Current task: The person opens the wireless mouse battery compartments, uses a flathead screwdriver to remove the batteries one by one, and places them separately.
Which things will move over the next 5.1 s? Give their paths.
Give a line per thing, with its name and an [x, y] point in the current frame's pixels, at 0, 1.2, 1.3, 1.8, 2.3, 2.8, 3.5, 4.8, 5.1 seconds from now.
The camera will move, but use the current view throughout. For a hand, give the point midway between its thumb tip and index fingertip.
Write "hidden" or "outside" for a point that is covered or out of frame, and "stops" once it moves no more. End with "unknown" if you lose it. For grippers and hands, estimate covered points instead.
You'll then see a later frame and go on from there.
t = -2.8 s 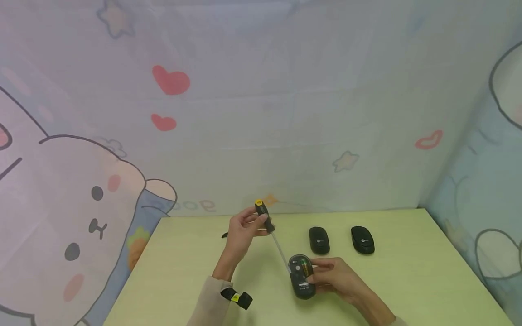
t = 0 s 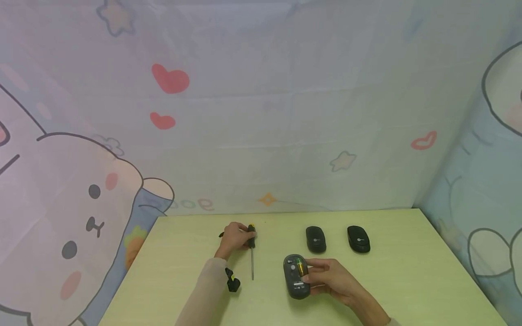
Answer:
black wireless mouse: [297, 276] [296, 277] [297, 277] [297, 278] [297, 278] [298, 281] [297, 282] [294, 286] [294, 287]
left hand: [252, 228] [262, 225] [266, 227] [281, 238] [291, 248] [296, 258] [296, 260] [296, 267] [296, 267]

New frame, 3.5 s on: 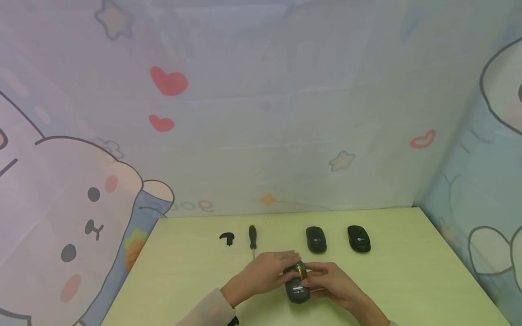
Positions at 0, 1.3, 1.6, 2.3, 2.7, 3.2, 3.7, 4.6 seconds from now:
yellow and green battery: [301, 273] [300, 276] [300, 277] [282, 256] [265, 249] [246, 241] [228, 232] [209, 233]
left hand: [296, 261] [296, 267] [296, 267] [281, 242] [264, 237] [246, 229] [227, 223] [212, 225]

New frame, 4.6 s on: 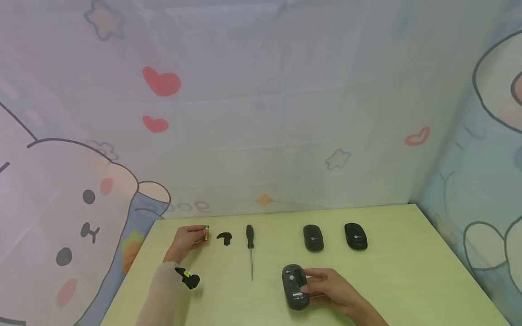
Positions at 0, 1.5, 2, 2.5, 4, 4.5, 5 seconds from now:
left hand: [209, 225] [207, 231] [207, 231] [204, 226] [266, 254] [280, 267] [280, 268]

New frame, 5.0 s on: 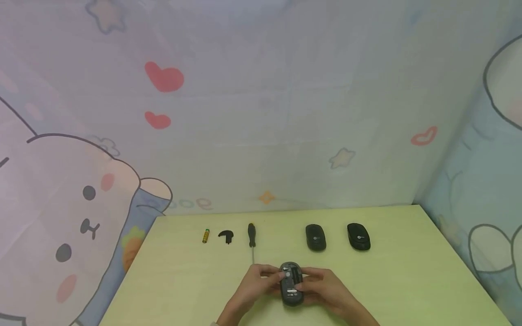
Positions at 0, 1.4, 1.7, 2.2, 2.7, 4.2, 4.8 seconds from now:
black wireless mouse: [291, 283] [281, 249] [278, 241] [277, 238] [278, 235] stops
left hand: [282, 267] [272, 236] [270, 232] [268, 228] [269, 227] [271, 220] [285, 230]
right hand: [292, 270] [286, 244] [283, 237] [281, 234] [281, 231] [286, 227] [306, 227]

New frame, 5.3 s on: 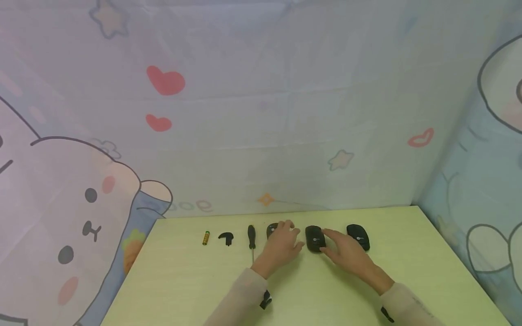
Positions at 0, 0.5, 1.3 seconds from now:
left hand: [296, 233] [306, 236] [306, 234]

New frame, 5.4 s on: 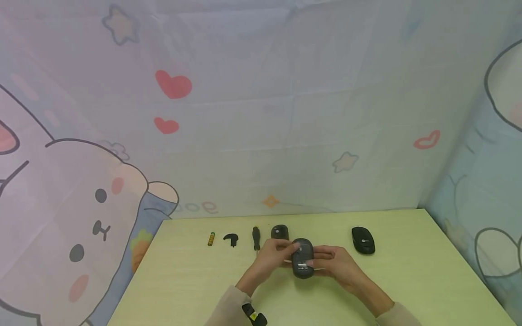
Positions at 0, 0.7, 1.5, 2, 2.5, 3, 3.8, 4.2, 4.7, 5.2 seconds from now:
left hand: [295, 240] [300, 244] [301, 247] [302, 247] [303, 249] [297, 244] [293, 239] [296, 243] stops

